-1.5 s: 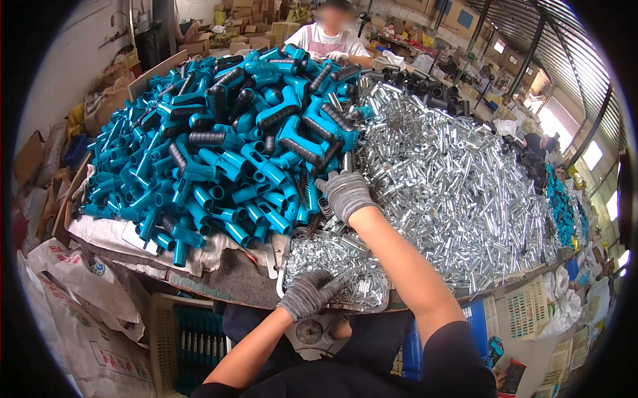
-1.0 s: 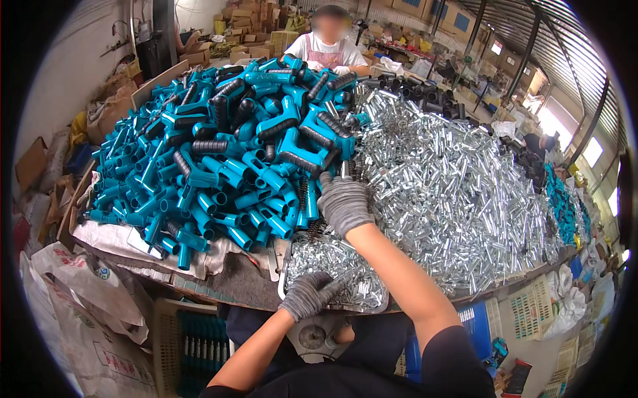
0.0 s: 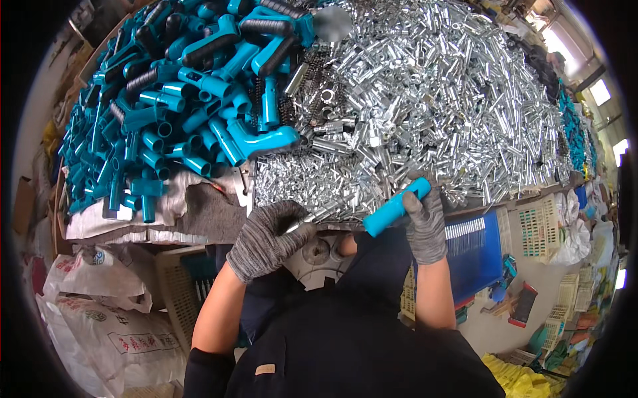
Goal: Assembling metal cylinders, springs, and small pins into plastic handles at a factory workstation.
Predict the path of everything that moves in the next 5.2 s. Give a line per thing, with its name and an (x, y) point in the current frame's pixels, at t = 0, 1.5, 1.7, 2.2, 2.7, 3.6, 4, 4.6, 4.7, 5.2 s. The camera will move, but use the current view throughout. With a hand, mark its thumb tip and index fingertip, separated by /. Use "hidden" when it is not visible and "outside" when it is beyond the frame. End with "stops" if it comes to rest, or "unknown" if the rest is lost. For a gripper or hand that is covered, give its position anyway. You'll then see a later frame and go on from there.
teal plastic barrel housing: (397, 207) (299, 198) (301, 194) (309, 191) (338, 181) (325, 200) (325, 205) (352, 193) (344, 197) (335, 197)
metal cylinder assembly: (317, 216) hidden hidden hidden hidden (342, 256) (345, 260) (364, 246) (360, 252) (354, 259)
left hand: (313, 229)/(306, 218) (298, 217)/(295, 203) (300, 214)/(297, 198) (311, 214)/(300, 193) (334, 208)/(326, 182) (319, 206)/(312, 204) (328, 212)/(319, 203) (292, 197)/(292, 184) (290, 198)/(289, 188) (328, 199)/(320, 198)
right hand: (406, 194)/(411, 173) (348, 185)/(353, 180) (321, 194)/(327, 191) (313, 194)/(324, 191) (345, 186)/(326, 178) (339, 195)/(324, 203) (342, 209)/(321, 190) (361, 187)/(345, 187) (355, 191)/(337, 192) (353, 187)/(324, 199)

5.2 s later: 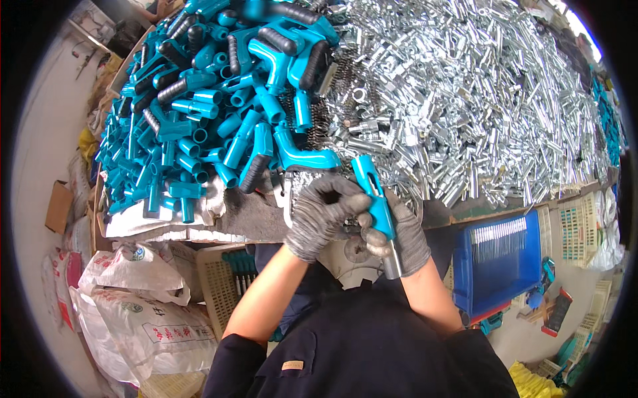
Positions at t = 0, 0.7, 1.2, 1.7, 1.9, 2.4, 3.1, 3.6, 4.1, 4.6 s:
teal plastic barrel housing: (374, 196) (381, 206) (417, 184) (467, 157) (534, 86) (501, 62) (447, 193) (362, 271) (422, 222) (379, 246)
black grip sleeve: hidden hidden hidden hidden hidden hidden (388, 178) (350, 257) (423, 189) (364, 228)
metal cylinder assembly: (391, 260) (395, 271) (413, 251) (438, 213) (437, 220) (437, 233) (435, 253) (427, 259) (422, 263) hidden
left hand: (365, 199)/(358, 197) (382, 218)/(386, 189) (404, 200)/(385, 173) (428, 206)/(422, 207) outside/(534, 148) (147, 355)/(150, 363) (392, 187)/(392, 162) (346, 214)/(332, 213) (367, 159)/(365, 149) (338, 208)/(329, 205)
right hand: (392, 186)/(362, 198) (401, 193)/(356, 198) (445, 185)/(396, 187) (489, 156)/(455, 150) (533, 97)/(530, 93) (509, 73)/(513, 71) (456, 201)/(416, 186) (355, 255)/(337, 243) (432, 193)/(407, 200) (368, 246)/(366, 230)

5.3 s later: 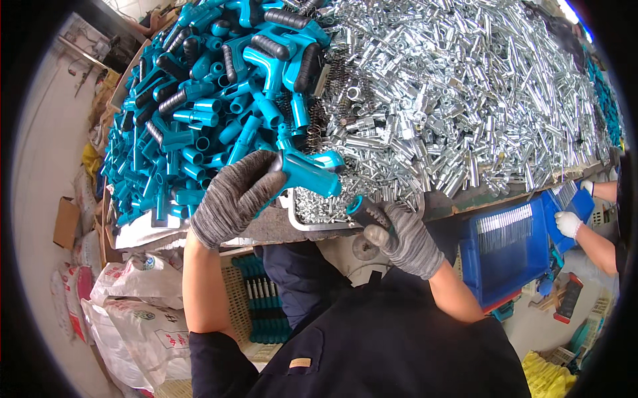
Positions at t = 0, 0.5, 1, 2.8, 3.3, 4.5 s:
teal plastic barrel housing: (384, 231) (370, 255) (395, 267) (396, 232) (482, 213) (455, 216)
teal pistol handle with black grip: (294, 174) (314, 179) (323, 184) (424, 99) (528, 248) (502, 226)
black grip sleeve: (367, 213) (353, 228) (382, 245) (395, 196) (506, 227) (482, 216)
metal cylinder assembly: hidden hidden hidden hidden (441, 195) (407, 217)
left hand: (281, 178)/(279, 163) (337, 178)/(324, 152) (273, 121)/(315, 124) (408, 83)/(421, 85) (396, 150)/(383, 137) (369, 232)/(368, 203)
right hand: (366, 230)/(375, 207) (370, 232)/(346, 249) (388, 236)/(352, 263) (380, 257)/(374, 248) (453, 200)/(439, 181) (421, 219)/(402, 202)

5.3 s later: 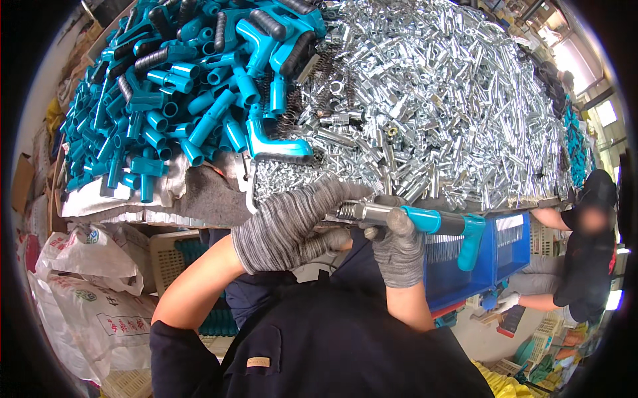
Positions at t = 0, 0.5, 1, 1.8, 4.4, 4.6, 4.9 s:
teal plastic barrel housing: (425, 220) (424, 221) (436, 217) (438, 211) (410, 254) (346, 258) (327, 248)
teal pistol handle with black grip: (473, 237) (510, 171) (516, 166) (503, 159) (513, 235) (415, 277) (351, 255)
black grip sleeve: (452, 224) (466, 195) (475, 189) (470, 184) (453, 246) (374, 263) (335, 251)
metal cylinder assembly: (379, 213) (368, 247) (374, 252) (386, 249) (368, 259) (319, 252) (313, 244)
left hand: (359, 231)/(361, 191) (358, 272)/(354, 285) (375, 278)/(372, 287) (370, 273)/(362, 270) (352, 257)/(344, 255) (314, 256)/(311, 254) (305, 232)/(301, 223)
right hand: (395, 208)/(377, 200) (373, 241)/(372, 224) (386, 226)/(398, 232) (401, 230)/(394, 224) (372, 249)/(390, 252) (416, 259)/(390, 249) (342, 262)/(346, 253)

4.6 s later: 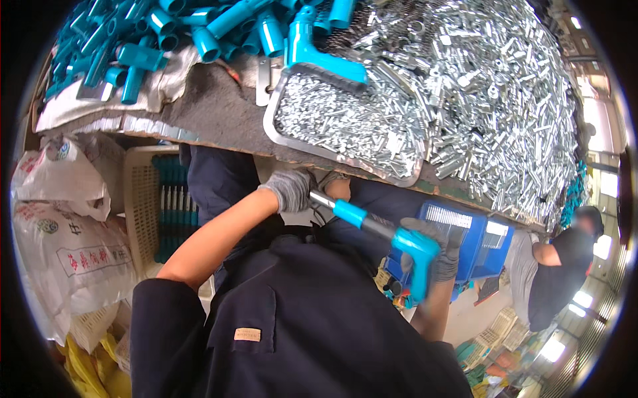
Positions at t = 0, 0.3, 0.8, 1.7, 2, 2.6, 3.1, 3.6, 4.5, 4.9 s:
teal plastic barrel housing: (351, 213) (322, 193) (311, 200) hidden hidden hidden hidden (157, 235) (210, 207) hidden
teal pistol handle with black grip: (419, 254) (348, 208) (324, 213) (305, 210) (316, 199) (292, 197) (255, 193) (167, 243) (228, 174) (216, 173)
black grip sleeve: (380, 227) (330, 199) (312, 202) hidden hidden hidden hidden hidden hidden hidden
metal cylinder assembly: (322, 199) (308, 186) hidden hidden hidden hidden hidden hidden hidden hidden
left hand: (311, 200)/(307, 197) (299, 170)/(296, 159) (301, 166)/(301, 156) (334, 218)/(329, 201) (334, 220)/(327, 205) (339, 227)/(331, 214) (230, 216)/(229, 203) (149, 197)/(150, 212) (209, 183)/(207, 184) (218, 196)/(218, 199)
right hand: (434, 238)/(402, 217) (339, 214)/(345, 205) (318, 217)/(326, 205) (298, 207)/(303, 198) (308, 200)/(318, 190) (308, 195)/(316, 186) (302, 197)/(299, 183) (343, 182)/(331, 180) (345, 186)/(337, 185) (337, 192)/(329, 187)

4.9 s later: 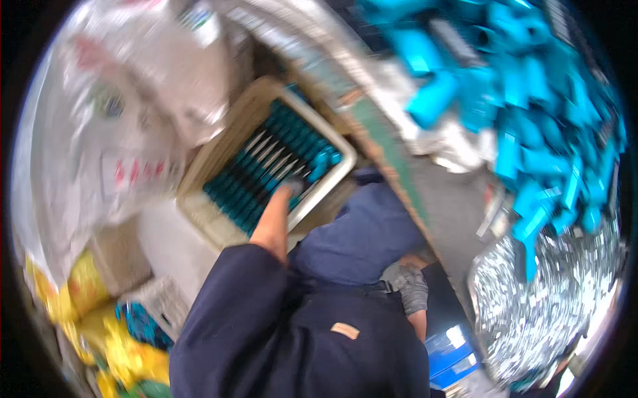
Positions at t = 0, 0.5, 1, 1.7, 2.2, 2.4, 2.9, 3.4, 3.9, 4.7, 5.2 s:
metal rod: hidden hidden hidden (584, 329) (500, 265) (505, 267) (487, 295) (486, 322) (488, 326) (502, 250) (477, 320)
metal cylinder sleeve: hidden hidden hidden hidden hidden hidden (501, 317) (488, 326) (491, 326) (509, 248) (480, 321)
dark coil spring: hidden hidden hidden hidden hidden hidden hidden hidden hidden (569, 251) (485, 328)
left hand: (308, 184)/(304, 184) (312, 139)/(301, 121) (470, 293)/(490, 278) (476, 307)/(493, 302) (492, 284)/(490, 269) (498, 285)/(495, 269) (477, 304)/(491, 281) (468, 328)/(484, 295) (474, 328)/(498, 305) (492, 261)/(483, 257) (466, 327)/(485, 298)
right hand: (415, 274)/(411, 263) (533, 327)/(537, 319) (567, 314)/(567, 316) (586, 336)/(586, 329) (521, 289)/(529, 280) (519, 265)/(529, 262) (498, 328)/(511, 312) (489, 346)/(496, 327) (515, 324)/(514, 314) (569, 250)/(568, 254) (479, 336)/(482, 316)

